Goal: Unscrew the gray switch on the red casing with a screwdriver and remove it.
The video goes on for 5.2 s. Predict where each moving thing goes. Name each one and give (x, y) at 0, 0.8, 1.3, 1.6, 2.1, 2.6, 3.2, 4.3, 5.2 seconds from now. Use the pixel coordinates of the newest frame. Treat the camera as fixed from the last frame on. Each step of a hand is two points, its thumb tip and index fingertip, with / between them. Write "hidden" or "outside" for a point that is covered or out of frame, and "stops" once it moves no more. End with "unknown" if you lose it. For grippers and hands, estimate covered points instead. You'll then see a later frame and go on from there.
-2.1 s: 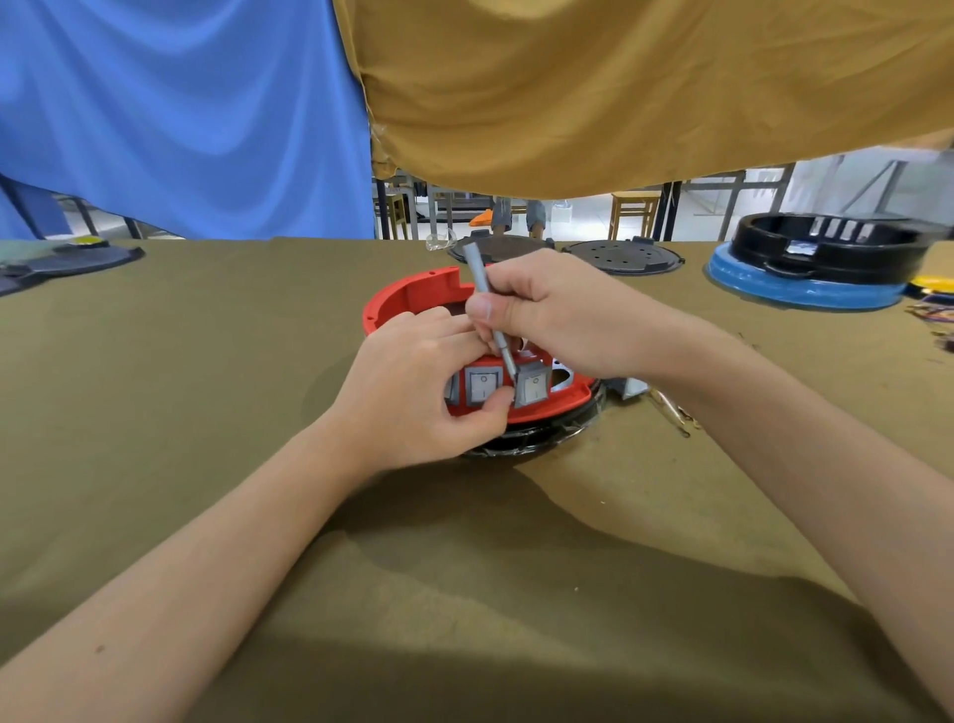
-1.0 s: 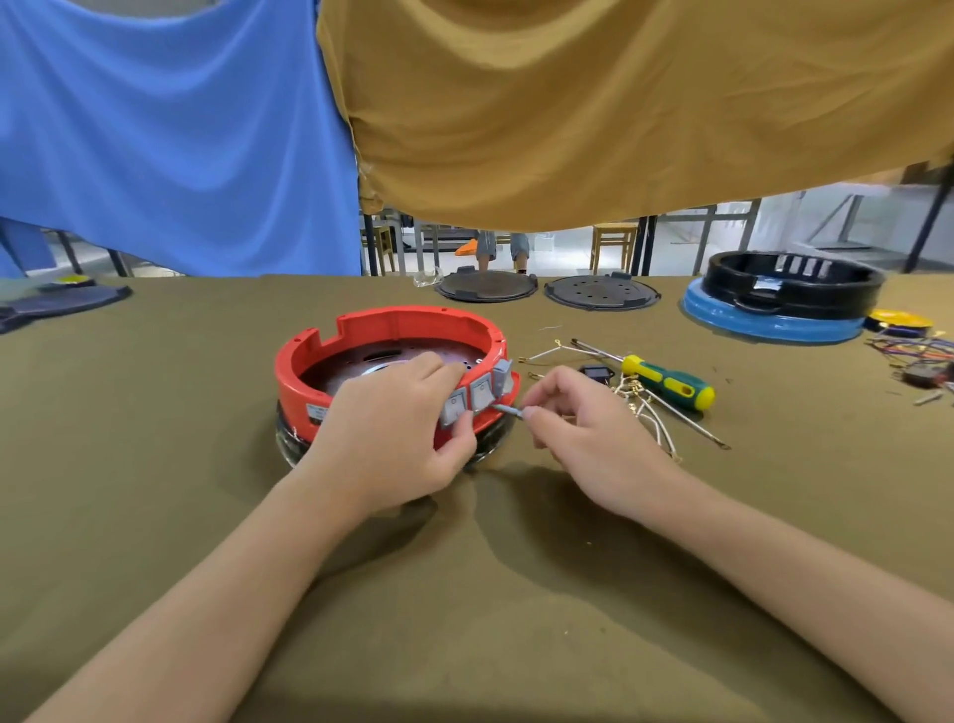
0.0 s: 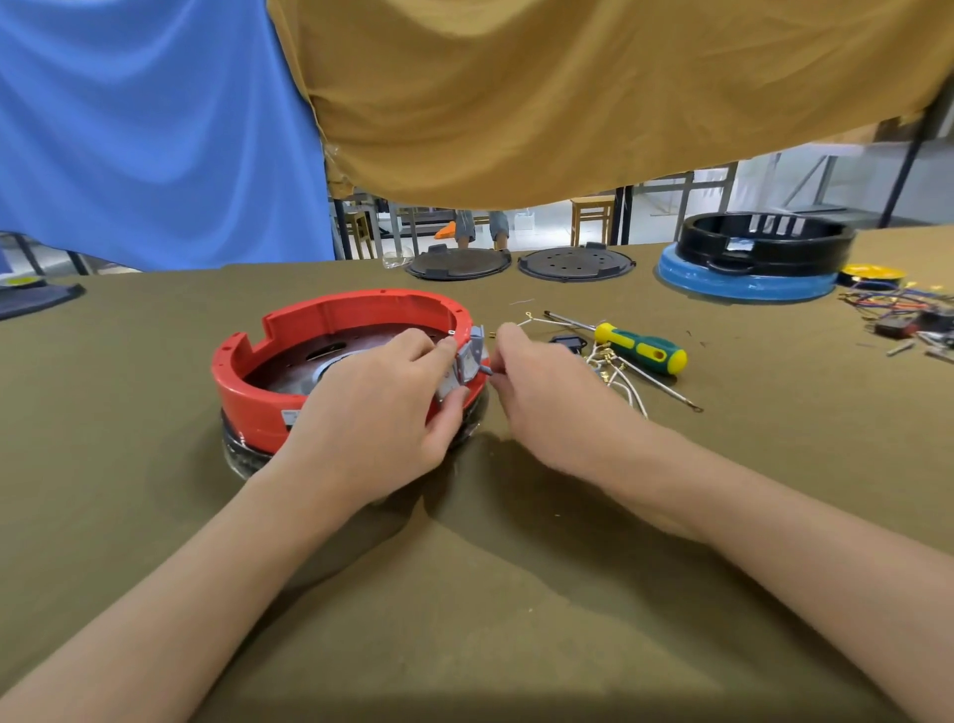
slim gray screwdriver: (487, 371) (484, 371) (485, 374) (499, 379) hidden hidden (490, 379) (491, 379) (511, 375)
left hand: (457, 394)/(453, 342) (458, 388)/(447, 353) (463, 398)/(456, 353) (456, 403)/(453, 360) (477, 397)/(462, 356) (472, 399)/(463, 357) (474, 390)/(461, 351) (473, 389)/(463, 346) (471, 379)/(471, 357)
right hand: (489, 379)/(494, 371) (487, 372)/(485, 365) (479, 367)/(479, 348) (487, 373)/(470, 332) (490, 375)/(493, 361) (502, 366)/(490, 379) (488, 387)/(491, 377) (493, 394)/(495, 376) (520, 383)/(507, 359)

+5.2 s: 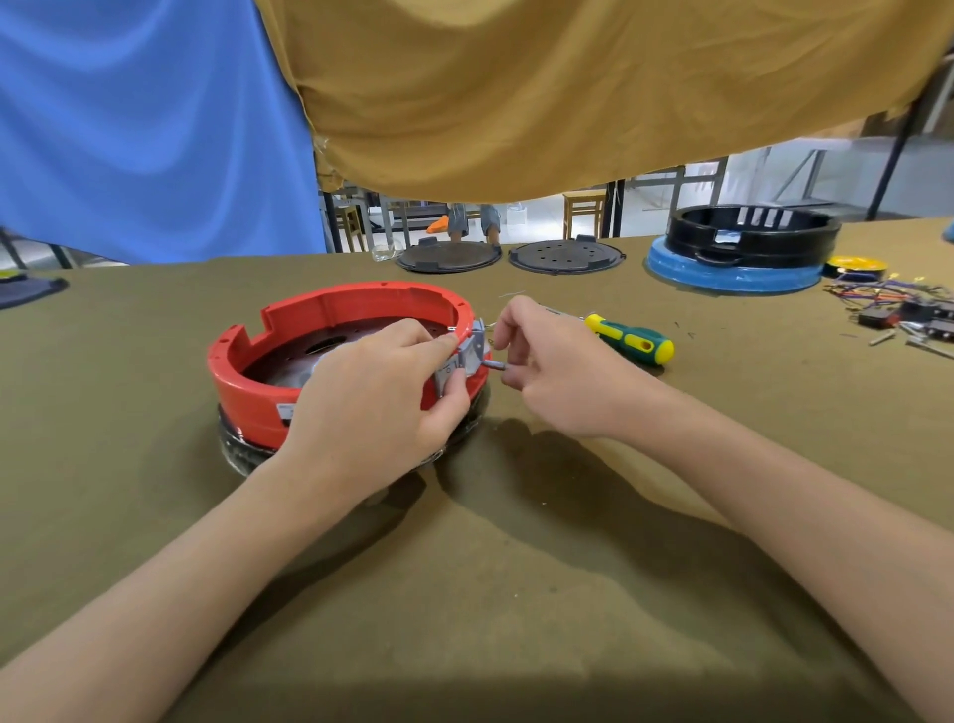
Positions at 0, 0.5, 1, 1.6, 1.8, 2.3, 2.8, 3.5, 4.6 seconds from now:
round red casing with black base: (347, 374) (351, 371) (356, 371) (372, 372) (369, 366) (373, 358) (391, 354) (410, 362) (419, 358)
slim gray screwdriver: (499, 365) (510, 382) (499, 358) (499, 356) (511, 316) (529, 343) (511, 365) (477, 367) (494, 354)
gray rocker switch: (479, 338) (470, 345) (474, 350) (483, 360) (462, 362) (438, 366) (427, 370) (436, 385) (491, 449)
gray rocker switch: (468, 355) (455, 362) (454, 367) (456, 374) (427, 375) (398, 377) (383, 375) (390, 387) (397, 386)
left hand: (458, 369)/(458, 347) (440, 356)/(439, 345) (443, 357)/(440, 350) (450, 361)/(438, 359) (425, 372)/(417, 352) (402, 364)/(410, 348) (401, 359)/(408, 351) (410, 371)/(415, 362) (412, 396)/(440, 343)
right hand: (508, 374)/(495, 350) (477, 379)/(481, 341) (469, 357)/(477, 341) (464, 367)/(486, 355) (507, 326)/(497, 338) (515, 343)/(509, 344) (485, 367)/(482, 367) (471, 358)/(471, 342) (498, 332)/(534, 345)

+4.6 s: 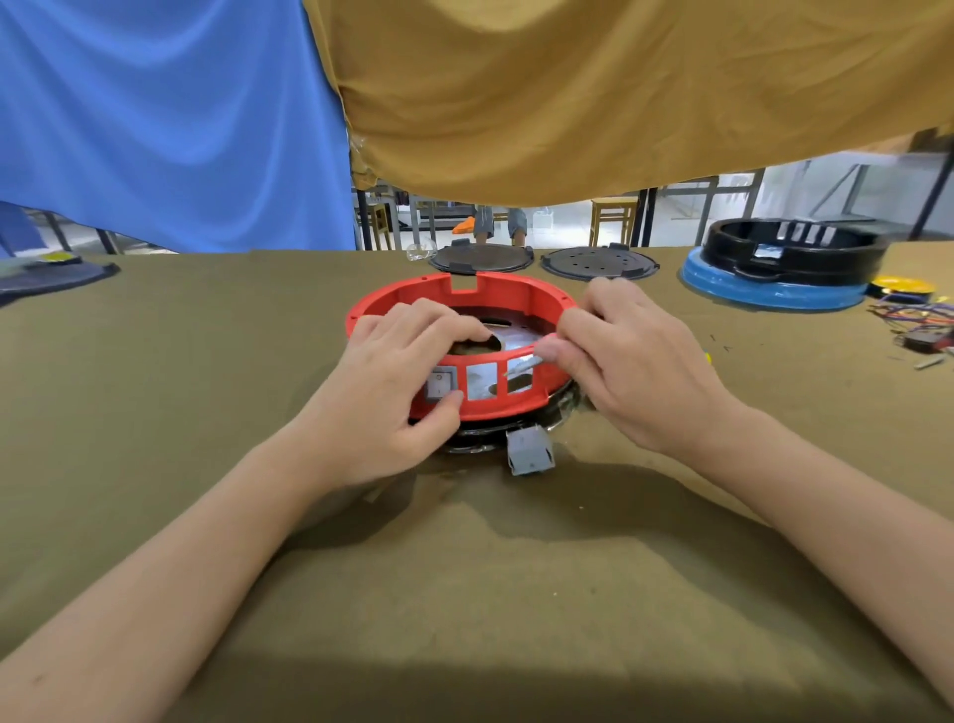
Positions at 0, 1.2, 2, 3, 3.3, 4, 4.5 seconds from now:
round red casing with black base: (464, 358) (395, 362) (421, 367) (438, 372) (439, 371) (444, 370) (447, 372)
slim gray screwdriver: (537, 358) (655, 297) (553, 318) (538, 310) (514, 300) (494, 301) (492, 304)
gray rocker switch: (529, 450) (614, 369) hidden hidden (617, 362) stops
gray rocker switch: (441, 383) (447, 380) (470, 387) (485, 394) stops
left hand: (456, 394)/(484, 344) (445, 377)/(441, 362) (473, 389)/(468, 366) (487, 398)/(481, 370) (490, 402)/(477, 370) (498, 398)/(448, 397) (500, 401)/(443, 391)
right hand: (543, 336)/(575, 351) (619, 366)/(641, 342) (552, 299)/(534, 320) (522, 292)/(514, 307) (488, 276)/(497, 310) (475, 266)/(483, 321) (473, 259)/(475, 319)

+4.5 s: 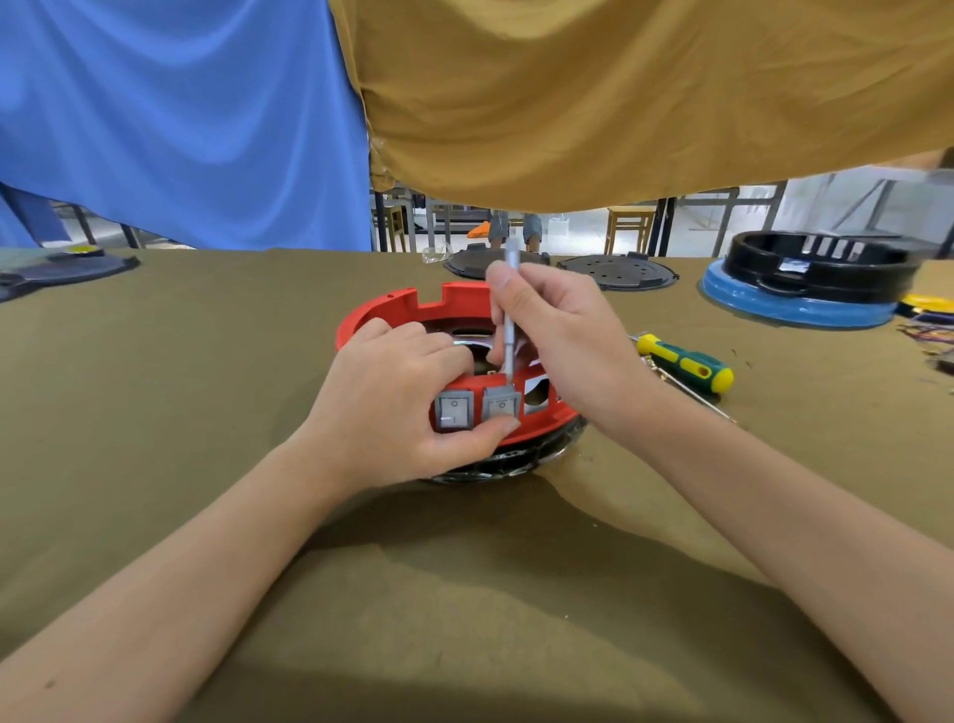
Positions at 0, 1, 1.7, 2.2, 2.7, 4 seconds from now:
slim gray screwdriver: (510, 310) (495, 322) (480, 321) (532, 311) (512, 324) (533, 335)
left hand: (515, 411)/(456, 397) (515, 408)/(452, 405) (520, 413)/(475, 403) (514, 414)/(452, 402) (517, 410)/(472, 388) (517, 412)/(451, 407)
right hand: (492, 264)/(492, 325) (469, 287)/(474, 331) (448, 280)/(472, 339) (513, 291)/(509, 323) (483, 307)/(493, 341) (511, 337)/(515, 354)

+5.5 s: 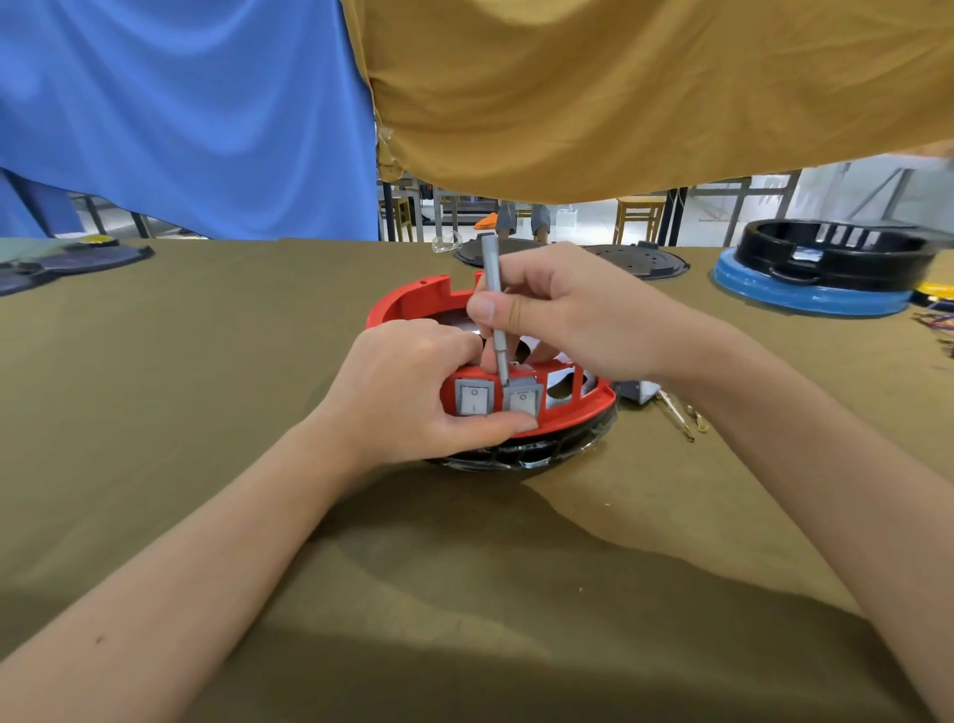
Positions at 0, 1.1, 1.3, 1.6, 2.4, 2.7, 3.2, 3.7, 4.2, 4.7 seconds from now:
slim gray screwdriver: (496, 307) (496, 321) (494, 319) (489, 317) (565, 316) (557, 316) (529, 309) (500, 315) (514, 316) (494, 325)
left hand: (532, 405)/(481, 382) (540, 399)/(502, 383) (539, 403)/(497, 387) (540, 404)/(504, 379) (511, 399)/(500, 376) (509, 398)/(502, 375) (511, 390)/(503, 368) (533, 410)/(467, 394) (513, 405)/(471, 390) (515, 403)/(497, 381)
right hand: (469, 300)/(482, 332) (472, 325)/(479, 351) (466, 316)/(481, 351) (462, 304)/(481, 351) (547, 330)/(539, 335) (540, 317)/(533, 336) (511, 311)/(502, 321) (469, 301)/(488, 340) (490, 330)/(498, 337) (462, 323)/(486, 354)

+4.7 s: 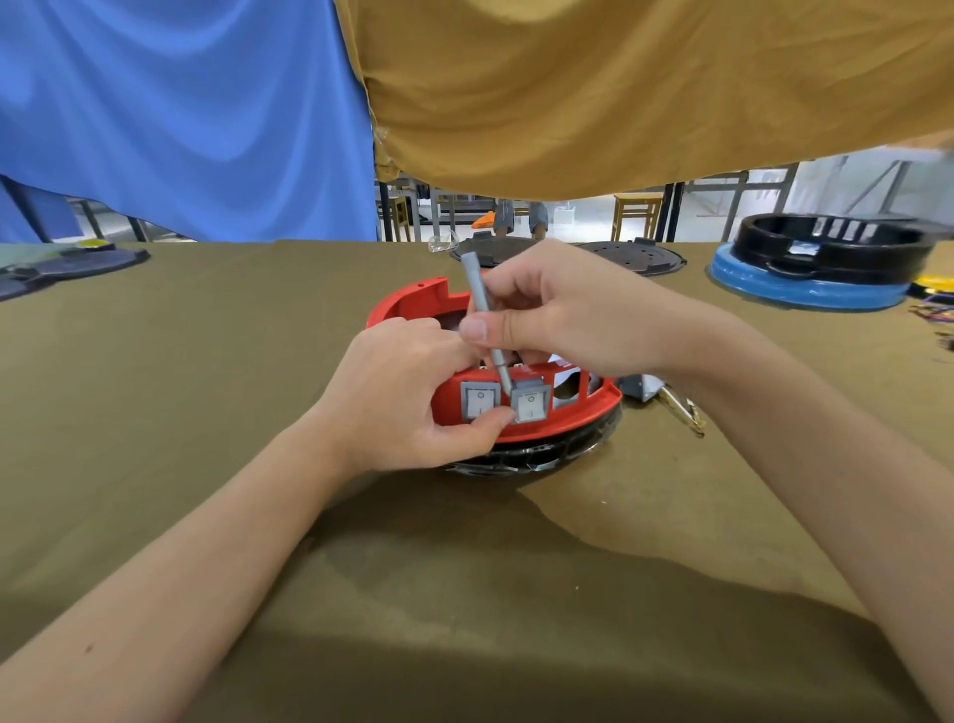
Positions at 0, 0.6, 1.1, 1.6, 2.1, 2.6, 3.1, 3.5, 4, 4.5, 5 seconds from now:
round red casing with black base: (493, 374) (492, 370) (494, 370) (494, 371) (494, 371) (493, 370) (492, 374) (489, 369) (410, 356) (410, 353) (394, 360)
slim gray screwdriver: (487, 323) (555, 284) (545, 307) (562, 311) (534, 324) (520, 309) (483, 322) (550, 250) (559, 354) (541, 372) (526, 359)
gray rocker switch: (529, 401) (527, 399) (525, 401) (525, 400) (526, 402) (526, 401) (531, 402) (515, 400) (510, 352) (521, 340) (517, 333)
left hand: (509, 401)/(492, 380) (506, 405)/(455, 397) (504, 403)/(456, 396) (504, 400)/(454, 397) (502, 400)/(452, 396) (503, 399)/(460, 396) (504, 395)/(502, 372) (489, 403)/(443, 392) (478, 364)/(433, 376) (491, 355)/(446, 373) (483, 359)/(444, 380)
right hand: (455, 322)/(479, 353) (529, 278)/(534, 312) (521, 299)/(522, 330) (549, 333)/(532, 332) (511, 318)/(520, 344) (504, 309)/(494, 321) (451, 311)/(471, 350) (531, 230)/(525, 278) (564, 357)/(568, 354) (543, 365)/(550, 375) (538, 361)/(543, 362)

